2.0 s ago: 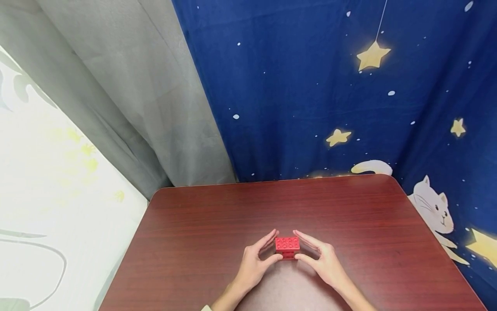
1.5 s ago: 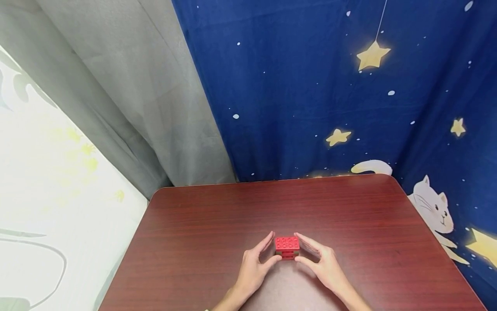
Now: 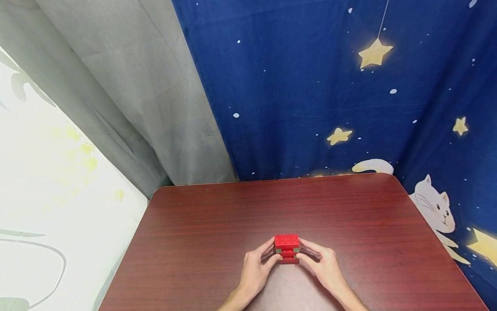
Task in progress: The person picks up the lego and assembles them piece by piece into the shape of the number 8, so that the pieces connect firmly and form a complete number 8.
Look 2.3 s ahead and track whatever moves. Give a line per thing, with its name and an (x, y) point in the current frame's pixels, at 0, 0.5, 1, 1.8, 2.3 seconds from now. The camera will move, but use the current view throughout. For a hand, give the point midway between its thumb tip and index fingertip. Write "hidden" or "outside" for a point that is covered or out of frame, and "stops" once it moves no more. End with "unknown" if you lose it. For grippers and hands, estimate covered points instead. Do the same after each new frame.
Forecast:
left hand: (275, 247) (273, 243) (272, 239) stops
right hand: (293, 248) (292, 245) (290, 241) (289, 238) (288, 237)

